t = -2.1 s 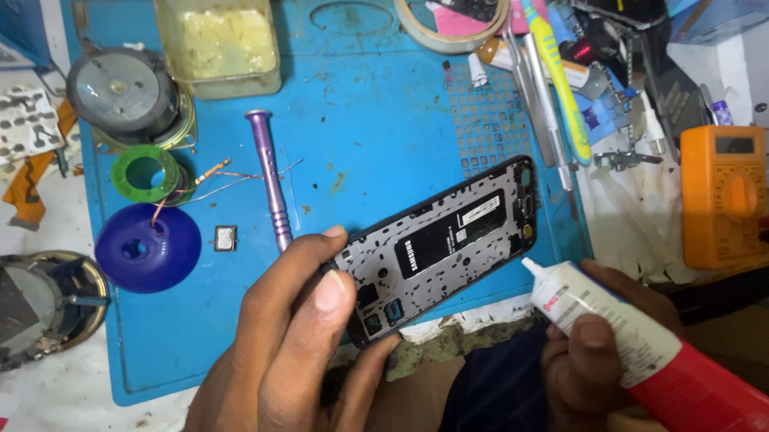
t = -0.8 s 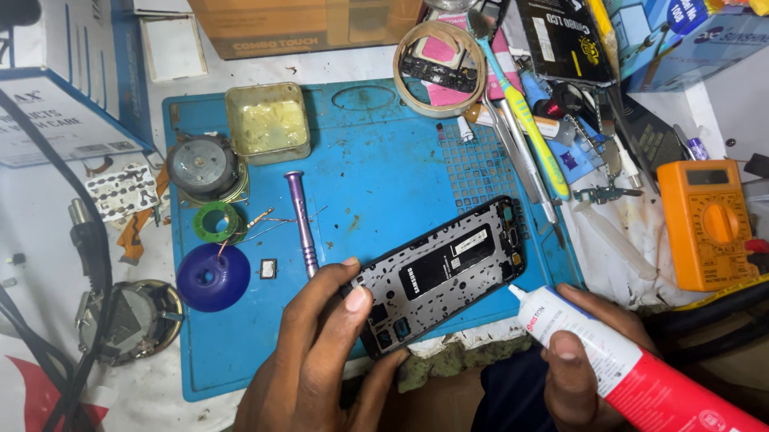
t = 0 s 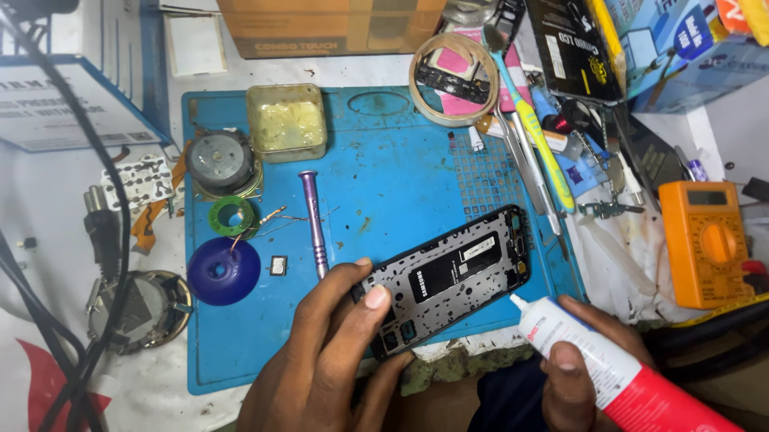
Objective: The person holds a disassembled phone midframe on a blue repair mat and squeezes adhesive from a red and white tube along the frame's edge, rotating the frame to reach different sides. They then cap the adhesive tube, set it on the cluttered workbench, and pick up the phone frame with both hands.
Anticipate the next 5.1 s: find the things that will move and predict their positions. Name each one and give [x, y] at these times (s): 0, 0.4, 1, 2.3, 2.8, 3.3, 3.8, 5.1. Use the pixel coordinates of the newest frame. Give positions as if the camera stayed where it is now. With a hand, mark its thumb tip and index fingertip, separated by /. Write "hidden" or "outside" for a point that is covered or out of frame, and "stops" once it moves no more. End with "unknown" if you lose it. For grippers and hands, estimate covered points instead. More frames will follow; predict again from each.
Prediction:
black and silver Samsung phone midframe: [442, 278] [446, 277] [450, 276] [455, 274] [455, 274] [456, 273] [459, 271] [465, 267]
left hand: [410, 357]/[378, 287] [414, 358]/[389, 288] [421, 357]/[399, 283] [425, 356]/[408, 282] [424, 360]/[408, 278] [427, 360]/[412, 276] [428, 358]/[416, 280] [440, 349]/[427, 273]
right hand: [572, 349]/[580, 303] [575, 353]/[589, 304] [586, 347]/[580, 303] [592, 348]/[588, 296] [540, 360]/[545, 303] [571, 348]/[582, 301] [569, 363]/[561, 303] [545, 371]/[548, 309]

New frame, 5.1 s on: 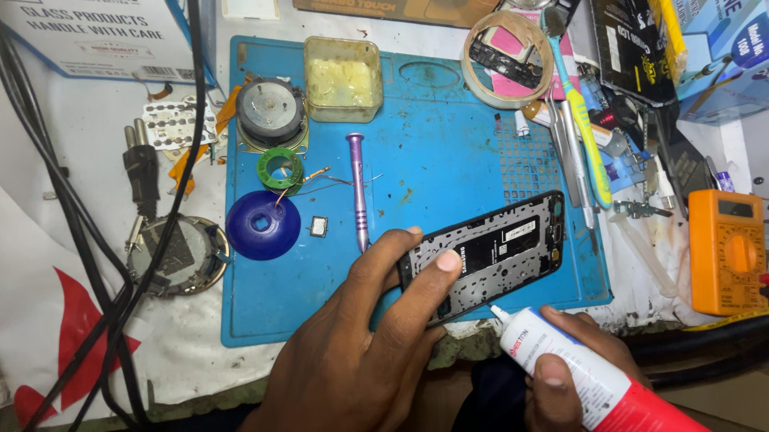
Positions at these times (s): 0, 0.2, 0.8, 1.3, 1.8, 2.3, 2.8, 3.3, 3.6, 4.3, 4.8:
black and silver Samsung phone midframe: [483, 254] [483, 254] [482, 254] [482, 254] [481, 253] [484, 252] [488, 252] [492, 251] [495, 250] [489, 248] [462, 244]
red and white adhesive tube: [614, 392] [623, 388] [611, 392] [584, 396] [568, 412] [592, 399] [587, 400] [584, 403] [590, 403] [616, 401] [583, 392]
left hand: [445, 333]/[448, 255] [442, 331]/[447, 256] [442, 338]/[446, 259] [443, 342]/[441, 252] [410, 354]/[424, 251] [420, 351]/[437, 248] [426, 347]/[446, 246] [428, 340]/[454, 245] [432, 342]/[458, 247] [437, 339]/[458, 237] [409, 357]/[405, 313]
right hand: [536, 366]/[544, 307] [559, 362]/[560, 310] [552, 364]/[557, 313] [522, 351]/[535, 303] [496, 376]/[521, 335] [548, 375]/[552, 329] [508, 372]/[506, 315] [512, 376]/[516, 311] [517, 382]/[524, 331] [576, 349]/[572, 312] [553, 302]/[502, 329]

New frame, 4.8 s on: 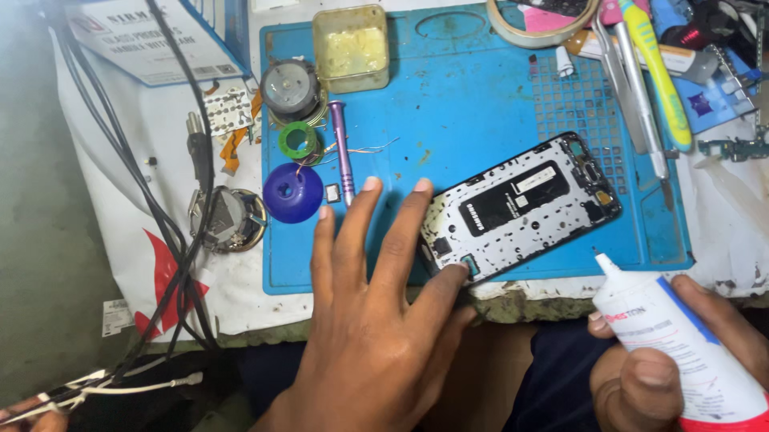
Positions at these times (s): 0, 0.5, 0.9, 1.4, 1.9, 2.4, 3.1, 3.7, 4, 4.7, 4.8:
black and silver Samsung phone midframe: [517, 206] [485, 199] [483, 199] [502, 199] [540, 201] [557, 199] [551, 199] [551, 199] [551, 198] [554, 194] [556, 193]
red and white adhesive tube: [703, 382] [638, 372] [630, 364] [636, 367] [643, 382] [684, 377] [661, 376] [655, 379] [659, 374] [670, 355] [670, 353]
left hand: [465, 322]/[458, 279] [430, 289]/[418, 274] [400, 289]/[392, 280] [439, 285]/[402, 173] [470, 284]/[461, 238] [465, 284]/[480, 220] [477, 295]/[469, 216] [468, 290]/[466, 211] [467, 288]/[465, 209] [488, 294]/[466, 200] [488, 292]/[465, 197]
right hand: [662, 274]/[596, 304] [595, 333]/[606, 286] [574, 324]/[617, 263] [560, 341]/[567, 269] [574, 334]/[588, 266] [602, 357]/[596, 289] [585, 350]/[586, 274] [568, 347]/[570, 278] [575, 341]/[575, 275] [594, 327]/[596, 258] [591, 324]/[589, 256]

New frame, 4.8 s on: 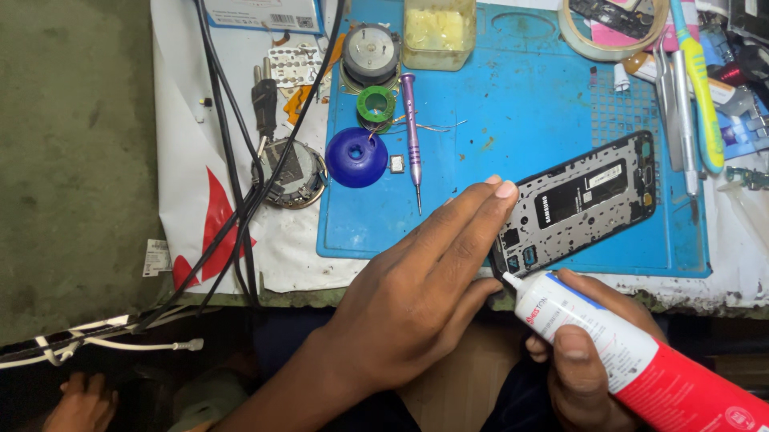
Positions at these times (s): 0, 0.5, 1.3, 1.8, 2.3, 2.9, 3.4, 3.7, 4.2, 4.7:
red and white adhesive tube: [639, 367] [645, 347] [666, 321] [674, 263] [675, 259] [676, 235] [674, 229] [674, 224] [674, 230] [678, 242]
left hand: [493, 291]/[495, 194] [492, 288]/[504, 187] [500, 288]/[507, 177] [518, 286]/[500, 149] [523, 292]/[499, 141] [533, 293]/[488, 125] [530, 290]/[493, 129] [529, 290]/[495, 129] [527, 290]/[497, 135] [523, 290]/[494, 138]
right hand: [575, 334]/[572, 274] [571, 311]/[573, 260] [588, 285]/[578, 244] [585, 241]/[580, 199] [582, 236]/[579, 196] [583, 213]/[586, 176] [585, 207]/[583, 179] [587, 198]/[586, 173] [587, 207]/[582, 184] [591, 221]/[582, 200]

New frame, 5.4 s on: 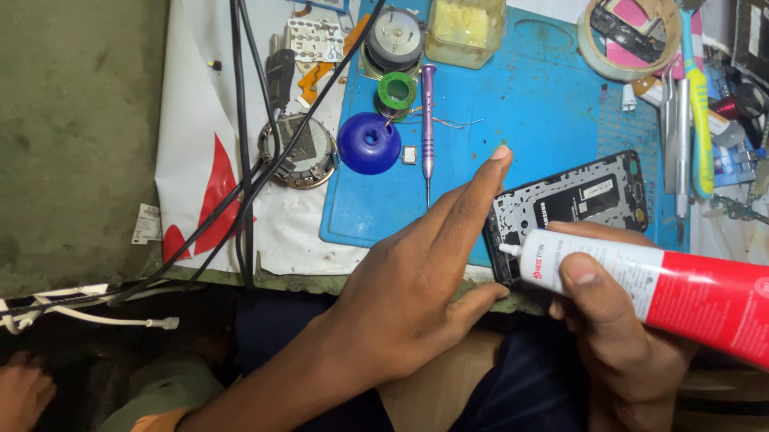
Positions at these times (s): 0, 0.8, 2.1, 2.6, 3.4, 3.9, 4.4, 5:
red and white adhesive tube: [654, 287] [655, 329] [649, 330] [650, 327] [657, 331] [657, 315] [653, 310] [651, 317]
right hand: [577, 261]/[570, 235] [580, 304]/[565, 273] [574, 305]/[559, 275] [578, 305]/[560, 270] [585, 310]/[566, 279] [587, 295]/[571, 254] [580, 290]/[567, 253] [580, 294]/[565, 260]

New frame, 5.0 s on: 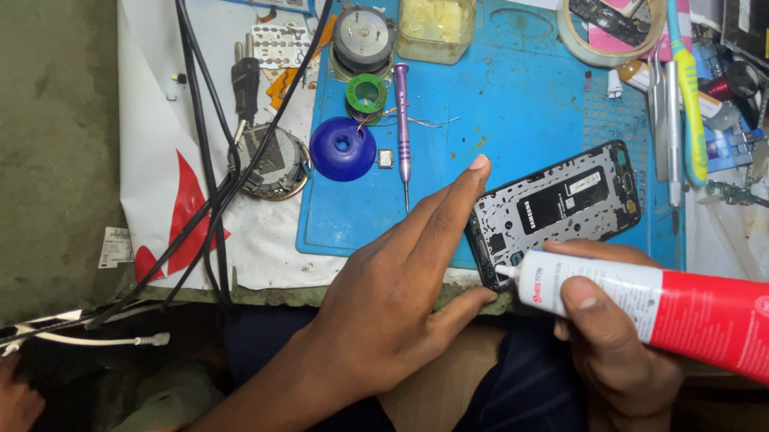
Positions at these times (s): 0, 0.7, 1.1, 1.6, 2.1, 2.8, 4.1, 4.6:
red and white adhesive tube: [655, 306] [650, 301] [651, 299] [677, 293] [662, 258] [652, 249] stops
left hand: [494, 306]/[480, 155] [490, 304]/[476, 157] [488, 302]/[476, 155] [488, 303]/[475, 157] [502, 296]/[494, 152] stops
right hand: [580, 285]/[565, 251] [573, 274]/[558, 243] [575, 276]/[562, 242] [605, 265]/[588, 230] [577, 229]/[575, 198] [566, 225]/[565, 196] [574, 225]/[570, 201] [576, 228]/[571, 204]

